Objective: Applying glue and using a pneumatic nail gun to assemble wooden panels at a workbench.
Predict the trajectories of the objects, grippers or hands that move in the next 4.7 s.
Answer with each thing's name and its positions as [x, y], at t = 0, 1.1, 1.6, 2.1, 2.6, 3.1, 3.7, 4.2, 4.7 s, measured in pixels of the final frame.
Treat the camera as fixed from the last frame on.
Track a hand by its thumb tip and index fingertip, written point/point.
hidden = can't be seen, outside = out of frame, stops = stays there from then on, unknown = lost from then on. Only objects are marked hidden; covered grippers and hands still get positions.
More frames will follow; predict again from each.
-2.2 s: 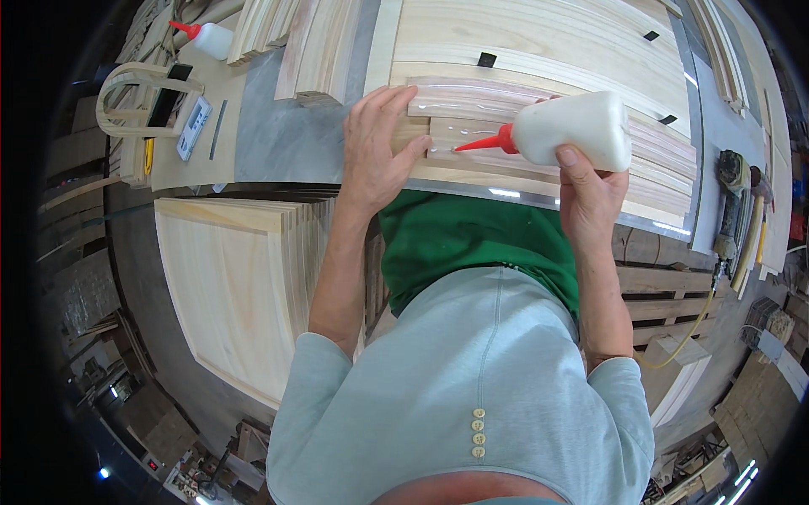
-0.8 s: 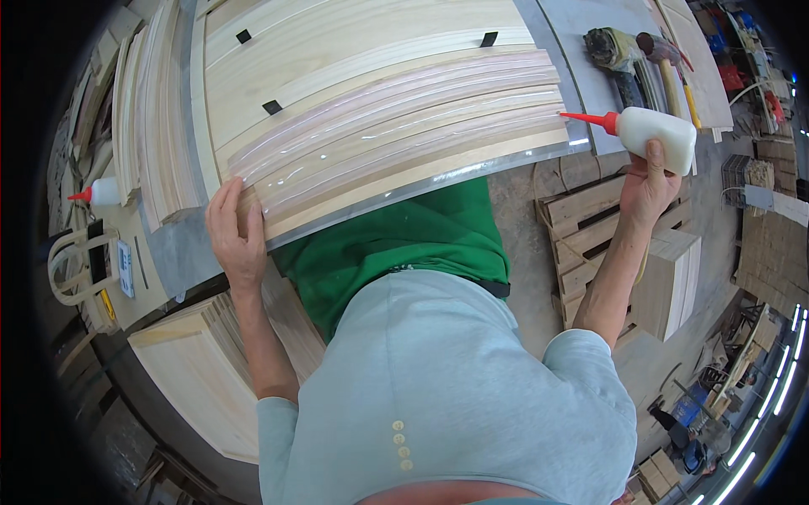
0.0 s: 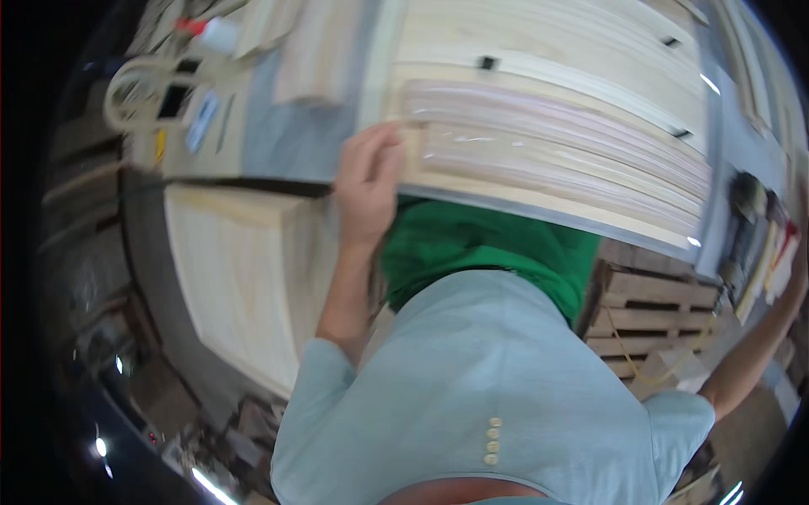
long wooden strip: [575, 111] [556, 107] [566, 100] [448, 44] [394, 45] [398, 50] [399, 26] [384, 91] [390, 90]
left hand: [386, 153]/[382, 132] [387, 118]/[385, 88] [395, 111]/[394, 83] [309, 201]/[300, 187] [370, 210]/[365, 210] [378, 203]/[376, 202] outside outside outside
right hand: [795, 178]/[798, 168] [699, 165]/[699, 160] [713, 166]/[713, 157] outside outside outside outside [663, 41]/[660, 33] [718, 230]/[739, 222]

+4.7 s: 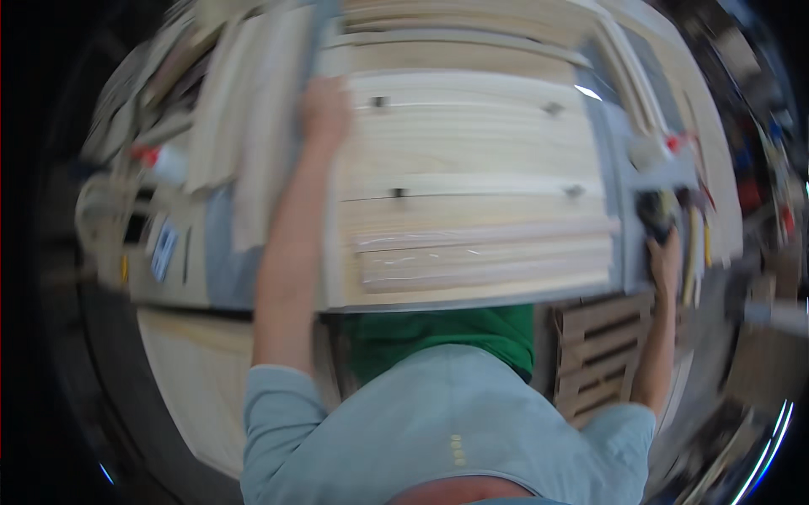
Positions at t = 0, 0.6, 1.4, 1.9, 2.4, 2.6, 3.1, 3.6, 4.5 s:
pneumatic nail gun: [656, 217] [569, 65] [355, 28] [472, 158] [415, 281] [405, 284] [384, 297] [419, 175] [369, 74]
left hand: [336, 94]/[334, 90] [340, 93]/[337, 78] [342, 95]/[340, 80] [350, 190]/[361, 163] [321, 300]/[332, 272] [328, 296]/[336, 268] [338, 290]/[345, 260] [335, 303]/[340, 271] [334, 306]/[335, 275]
right hand: [650, 240]/[669, 222] [579, 77]/[586, 81] [350, 20]/[368, 21] [495, 161]/[511, 151] [435, 297]/[445, 277] [427, 308]/[433, 285] [406, 323]/[410, 294] [432, 192]/[450, 171] [352, 56]/[368, 62]

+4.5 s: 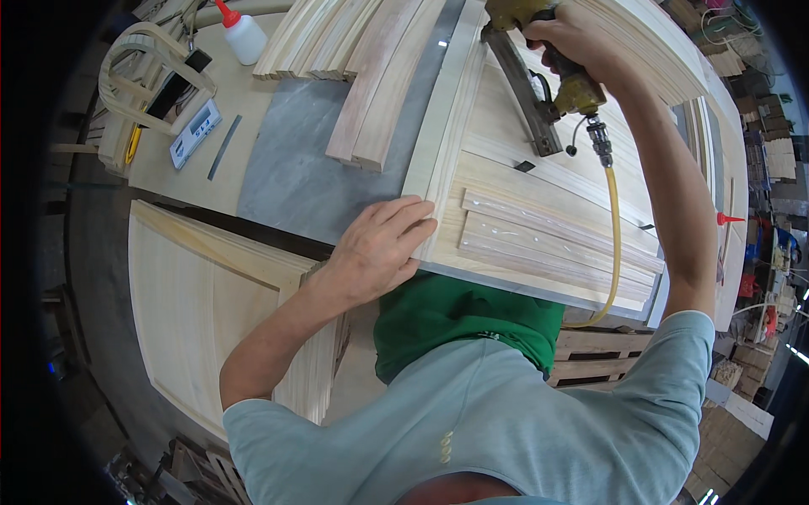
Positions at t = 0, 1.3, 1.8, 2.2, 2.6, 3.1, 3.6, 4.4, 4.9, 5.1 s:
pneumatic nail gun: [537, 53] [514, 164] [510, 203] [686, 262] [689, 266] [684, 276] stops
short wooden strip: [557, 266] [557, 266] [557, 266] [557, 266] [557, 266] [611, 280] [654, 178] [594, 62] stops
left hand: [407, 256]/[428, 225] [408, 248]/[429, 219] [407, 243]/[404, 223] [397, 249]/[398, 225] [387, 252]/[396, 223] [430, 271]/[436, 232] [485, 121]/[484, 89] [486, 20]/[478, 6] [486, 19]/[482, 17] [492, 20]/[489, 15]
right hand: [527, 29]/[533, 42] [519, 167]/[527, 157] [525, 224]/[532, 196] [680, 281]/[680, 270] [673, 285]/[689, 278] [636, 300]/[642, 289] [689, 238]/[687, 230] [657, 116]/[655, 119] [649, 116]/[646, 113] [654, 116]/[652, 110]

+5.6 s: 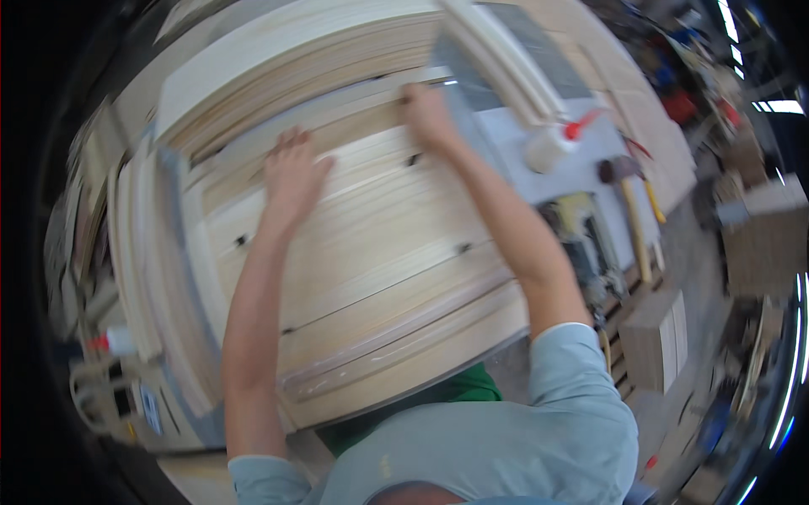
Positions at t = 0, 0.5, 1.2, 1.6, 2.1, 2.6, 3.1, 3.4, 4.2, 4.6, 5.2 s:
pneumatic nail gun: [579, 240] [577, 229] [503, 120] [434, 76] [416, 86] [216, 153] [281, 116] [331, 97] [600, 194] [574, 222] [586, 239]
short wooden strip: [417, 341] [417, 341] [417, 341] [417, 341] [417, 341] [417, 341] [417, 341] [417, 341] [417, 341] [417, 341] [396, 329]
left hand: [325, 159]/[304, 131] [323, 153]/[301, 128] [333, 152]/[308, 129] [340, 150]/[313, 124] [249, 177]/[231, 154] [222, 195]/[212, 175] [217, 196]/[209, 175] [214, 196]/[207, 175] [208, 206]/[195, 189] [242, 376]/[226, 356] [301, 404]/[280, 386]
right hand: [405, 104]/[405, 102] [570, 246]/[588, 216] [506, 125]/[516, 130] [426, 75]/[443, 83] [420, 87]/[439, 87] [218, 151]/[234, 142] [283, 115]/[302, 113] [326, 93]/[343, 95] [605, 220]/[614, 195] [584, 232]/[595, 209] [546, 265]/[544, 249]

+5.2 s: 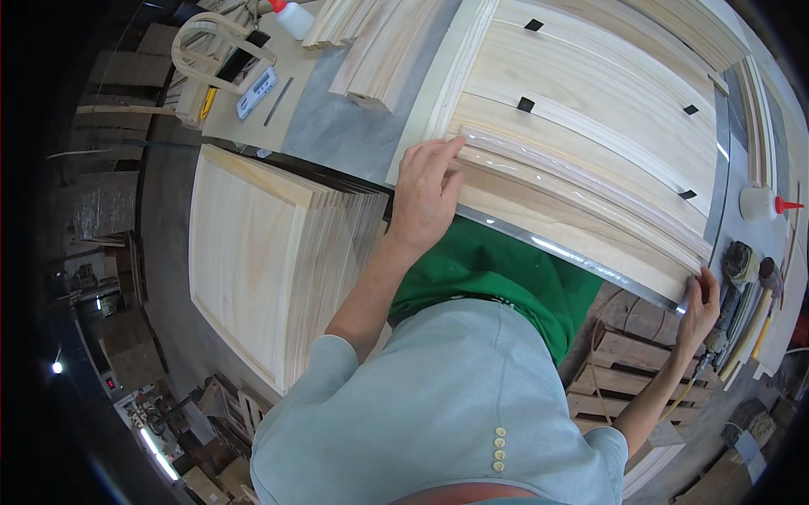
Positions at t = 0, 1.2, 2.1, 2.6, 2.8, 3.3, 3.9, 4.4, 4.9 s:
pneumatic nail gun: [737, 280] [737, 280] [737, 280] [733, 264] [747, 273] [701, 343] [696, 362] [662, 274] [505, 201]
short wooden strip: [585, 201] [564, 214] [573, 228] [566, 229] [561, 219] stops
left hand: [452, 174]/[455, 140] [417, 190]/[432, 169] [644, 278]/[655, 275] [643, 276]/[649, 273] [648, 279]/[651, 278] [645, 281]/[650, 277] [623, 279]/[636, 274] [423, 177]/[438, 158] [435, 175]/[445, 160]
right hand: [695, 279]/[700, 268] [690, 282]/[687, 280] [688, 274]/[687, 271] [731, 277]/[738, 276] [737, 284]/[748, 286] [692, 354]/[693, 358] [689, 369]/[691, 370] [659, 297]/[670, 292] [512, 231]/[532, 222]

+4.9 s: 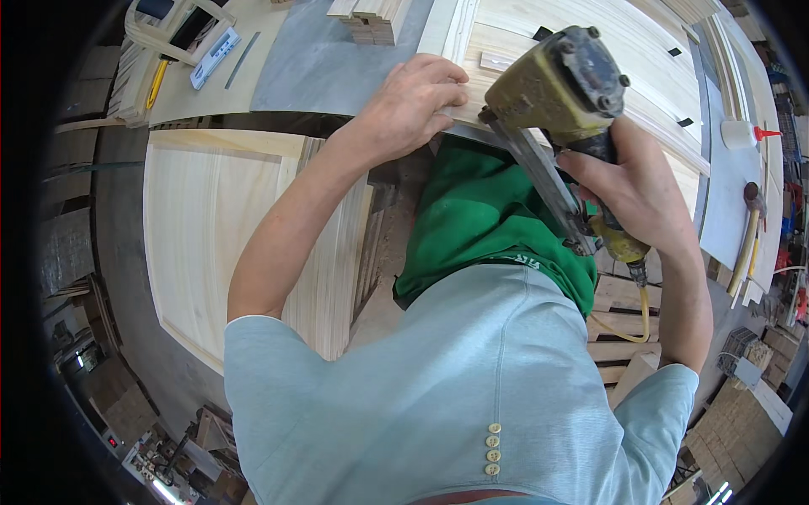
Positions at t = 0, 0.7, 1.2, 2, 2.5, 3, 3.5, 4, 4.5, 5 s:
pneumatic nail gun: [562, 120] [669, 195] [704, 231] [725, 201] [734, 212] stops
long wooden strip: [638, 121] [638, 121] [638, 121] [638, 121] [668, 112] [738, 138] [730, 137] [722, 132] [729, 160] [723, 158]
left hand: [443, 117]/[454, 100] [426, 110]/[438, 93] [419, 116]/[434, 95] [418, 128]/[433, 103] [456, 99]/[459, 75] [652, 34]/[675, 29] [677, 70]/[690, 77] [674, 68]/[680, 70] [686, 89]/[693, 93] [680, 88]/[689, 92]
right hand: [567, 154]/[579, 146] [660, 220]/[666, 216] [692, 249]/[695, 249] [715, 220]/[729, 209] [699, 179]/[704, 168] [696, 276]/[693, 271] [690, 251]/[687, 244] [681, 236]/[680, 228] [685, 226]/[680, 219] [675, 225]/[671, 218]

